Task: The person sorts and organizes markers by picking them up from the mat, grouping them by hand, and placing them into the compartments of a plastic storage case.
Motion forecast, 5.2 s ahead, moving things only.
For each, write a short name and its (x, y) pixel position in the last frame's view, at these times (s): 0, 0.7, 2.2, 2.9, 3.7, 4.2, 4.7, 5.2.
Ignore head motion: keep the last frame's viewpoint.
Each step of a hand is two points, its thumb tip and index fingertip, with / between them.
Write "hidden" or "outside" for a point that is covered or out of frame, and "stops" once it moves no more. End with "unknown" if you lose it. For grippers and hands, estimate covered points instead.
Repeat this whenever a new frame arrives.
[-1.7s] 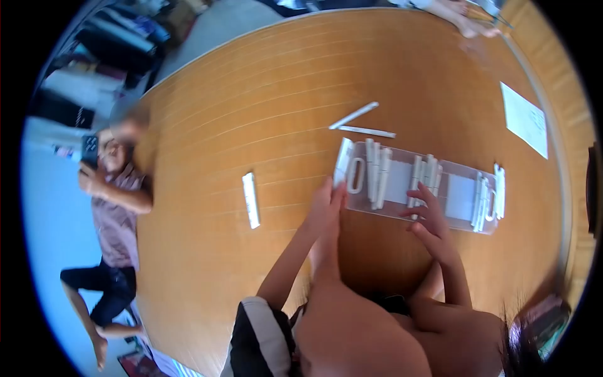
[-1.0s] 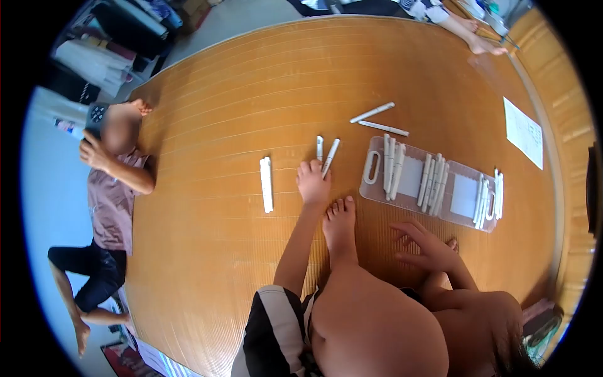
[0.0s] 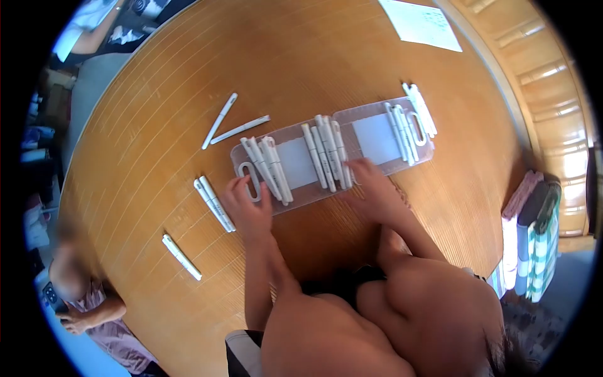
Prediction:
bunch of pink-capped white markers: (269, 170) (266, 164) (311, 192) (304, 191) (267, 174) (260, 177) stops
bunch of yellow- and orange-capped white markers: (327, 152) (327, 152) (327, 152) (327, 152) (322, 148) (316, 143) (316, 146) (343, 170)
left hand: (261, 185)/(245, 178) (284, 172)/(243, 159) (321, 196)/(307, 172) (316, 189)/(304, 171) (275, 166)/(255, 157) (310, 159)/(298, 144) (321, 156)/(313, 145) (345, 181)/(324, 157)
right hand: (342, 201)/(344, 167) (336, 174)/(357, 137) (309, 241)/(304, 192) (320, 202)/(322, 176) (316, 163)/(340, 127) (315, 163)/(329, 129) (320, 162)/(325, 141) (315, 178)/(334, 153)

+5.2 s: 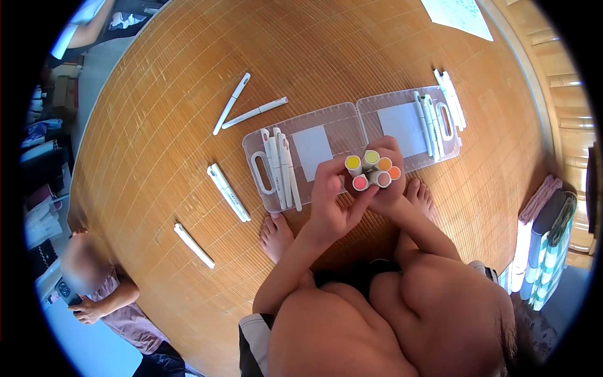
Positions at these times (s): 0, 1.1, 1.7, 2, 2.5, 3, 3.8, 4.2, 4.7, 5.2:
bunch of yellow- and orange-capped white markers: (369, 169) (368, 187) (345, 138) (342, 134) (343, 142) (348, 154) (348, 154) (348, 154) (348, 154) (341, 147)
bunch of green-capped white markers: (429, 124) (429, 124) (429, 124) (429, 124) (429, 124) (424, 115) (425, 122) (425, 111) (430, 126) (430, 126)
white marker with brown cap end: (381, 179) (365, 196) hidden hidden hidden hidden hidden hidden hidden hidden
white marker with orange cap end: (394, 173) (385, 189) hidden hidden hidden hidden hidden hidden hidden hidden
white marker with coral-pink cap end: (360, 183) (349, 199) hidden hidden hidden hidden hidden hidden hidden hidden
left hand: (373, 186)/(353, 163) (389, 226)/(368, 167) (348, 156)/(328, 126) (348, 153)/(333, 128) (344, 153)/(319, 122) (324, 145)/(308, 126) (322, 138)/(313, 129) (328, 151)/(325, 140) (288, 201)/(281, 192) (290, 190)/(256, 179)
right hand: (339, 178)/(362, 154) (346, 176)/(368, 158) (346, 155)/(356, 134) (349, 154)/(360, 124) (355, 161)/(376, 125) (421, 125)/(436, 109) (418, 127)/(431, 115) (421, 122)/(441, 107) (425, 150)/(450, 129) (335, 185)/(336, 145)

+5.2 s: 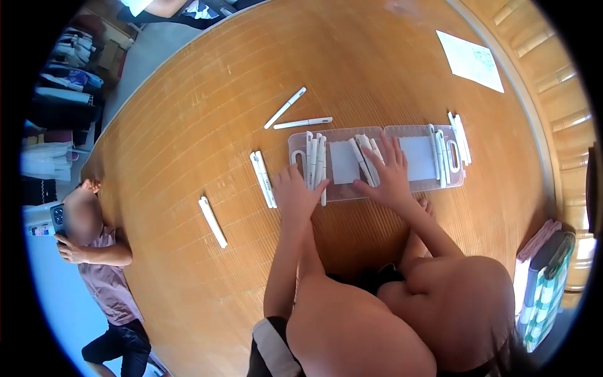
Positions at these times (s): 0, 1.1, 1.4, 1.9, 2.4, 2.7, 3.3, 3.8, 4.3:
bunch of pink-capped white markers: (316, 165) (226, 202) (210, 268) (202, 274) (210, 283) stops
bunch of yellow- and orange-capped white markers: (367, 159) (378, 153) (386, 152) (383, 156) (334, 168) (348, 191) (351, 187) (342, 191) (353, 180)
white marker with brown cap end: hidden hidden hidden hidden hidden (362, 184) (367, 183) (356, 187) (373, 174)
white marker with orange cap end: hidden hidden hidden hidden hidden hidden (367, 173) (365, 184) (383, 170)
white marker with coral-pink cap end: hidden hidden hidden hidden hidden (332, 202) (342, 201) (338, 202) (349, 196)
left hand: (322, 183)/(296, 166) (232, 212)/(225, 211) (213, 268)/(199, 276) (211, 269)/(185, 275) (340, 164)/(340, 155) (355, 197)/(358, 175) (360, 186)/(368, 165) (363, 188)/(366, 173) (379, 179)/(380, 159)
right hand: (360, 182)/(366, 149) (373, 172)/(380, 157) (375, 175)/(379, 155) (374, 180)/(378, 164) (326, 192)/(327, 178) (338, 201)/(337, 186) (343, 187)/(345, 171) (348, 190)/(348, 176) (360, 181)/(360, 163)

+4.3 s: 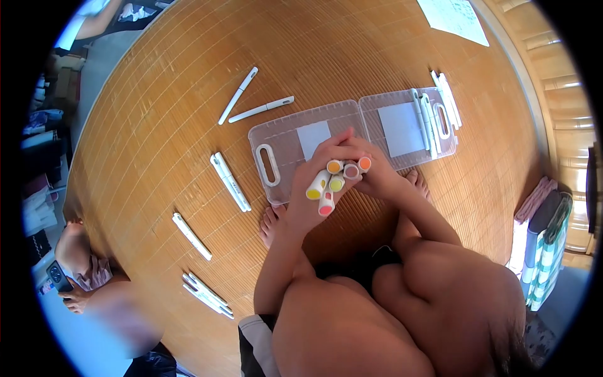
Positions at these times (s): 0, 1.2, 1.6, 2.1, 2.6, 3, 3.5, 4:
bunch of yellow- and orange-capped white markers: (328, 180) (344, 194) (323, 182) (326, 143) (347, 120) (341, 125) stops
white marker with brown cap end: (351, 172) (383, 189) (359, 178) (361, 131) (366, 125) (376, 125) (378, 128) (377, 150)
white marker with orange cap end: (364, 165) (389, 178) (366, 163) (368, 144) (372, 138) (378, 146) (381, 151) (386, 161)
white marker with coral-pink cap end: (326, 204) (336, 223) (316, 202) (314, 154) (336, 152) (345, 167) (357, 179) (346, 188)
left hand: (360, 178)/(359, 156) (364, 186)/(369, 162) (350, 175)/(352, 156) (332, 137)/(333, 131) (350, 140)/(336, 121) (360, 160)/(357, 128) (376, 170)/(357, 123) (378, 184)/(355, 129)
right hand: (337, 177)/(334, 158) (343, 184)/(346, 162) (340, 184)/(337, 162) (349, 145)/(343, 132) (354, 139)/(352, 140) (356, 153)/(355, 137) (376, 159)/(355, 135) (377, 175)/(348, 164)

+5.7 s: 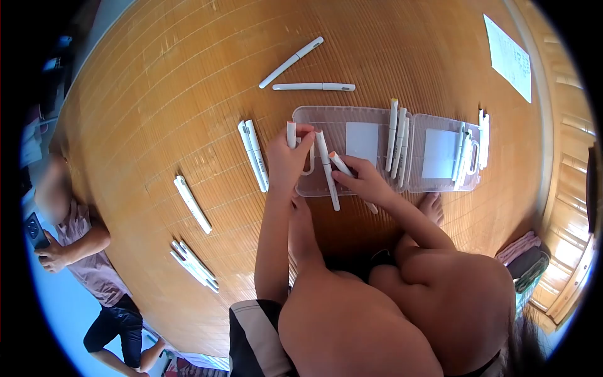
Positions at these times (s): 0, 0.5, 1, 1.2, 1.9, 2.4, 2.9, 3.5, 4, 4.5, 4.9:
white marker with brown cap end: (327, 170) (327, 158) (325, 156) (325, 152) (315, 153) stops
white marker with orange cap end: (351, 179) (348, 163) (336, 155) (333, 152) (331, 155) (331, 149) (353, 152) (334, 138) (325, 142) stops
white marker with coral-pink cap end: (291, 137) (285, 131) (294, 124) (300, 115) (304, 115) (304, 112) (282, 138) (316, 179) (310, 185) (307, 187) (306, 190)
left hand: (314, 134)/(310, 127) (305, 131)/(298, 124) (312, 125)/(305, 118) (318, 121)/(308, 114) (321, 123)/(309, 114) (320, 121)/(308, 112) (310, 136)/(300, 129) (342, 170)/(329, 160) (331, 172)/(322, 163) (327, 173)/(320, 169) (330, 179)/(320, 169)
right hand: (333, 172)/(332, 170) (330, 162)/(337, 153) (323, 160)/(329, 140) (322, 157)/(326, 132) (319, 162)/(321, 132) (318, 158)/(321, 128) (345, 141)/(339, 127) (327, 136)/(336, 115) (323, 130)/(323, 105) stops

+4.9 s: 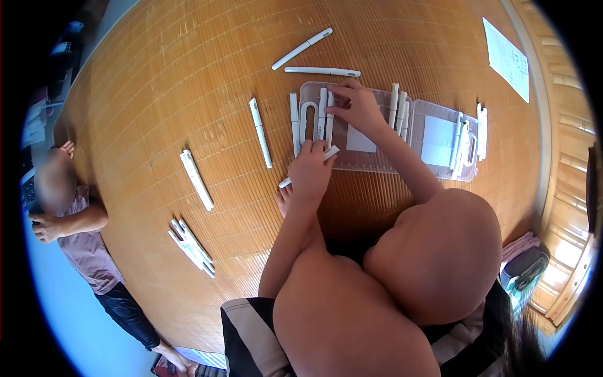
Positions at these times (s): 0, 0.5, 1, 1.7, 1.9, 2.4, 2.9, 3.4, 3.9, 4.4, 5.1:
white marker with coral-pink cap end: (310, 166) (310, 166) (309, 167) (310, 167) (311, 168) (311, 167) (310, 167) (305, 156) (360, 130) (358, 131) (363, 127)
left hand: (334, 156)/(324, 147) (332, 155)/(323, 145) (332, 156)/(323, 146) (334, 156)/(324, 145) (332, 157)/(324, 147) (331, 157)/(324, 148) (330, 156)/(324, 147) (301, 127)/(314, 122) (325, 100)/(313, 93) (326, 100)/(316, 95) (334, 101)/(312, 89)
right hand: (328, 112)/(328, 88) (330, 113)/(330, 89) (334, 108)/(332, 88) (331, 96)/(334, 88) (330, 97)/(334, 89) (332, 101)/(333, 90) (332, 101)/(338, 90) (319, 166)/(314, 126) (358, 145)/(363, 127) (358, 145)/(361, 128) (362, 140)/(364, 125)

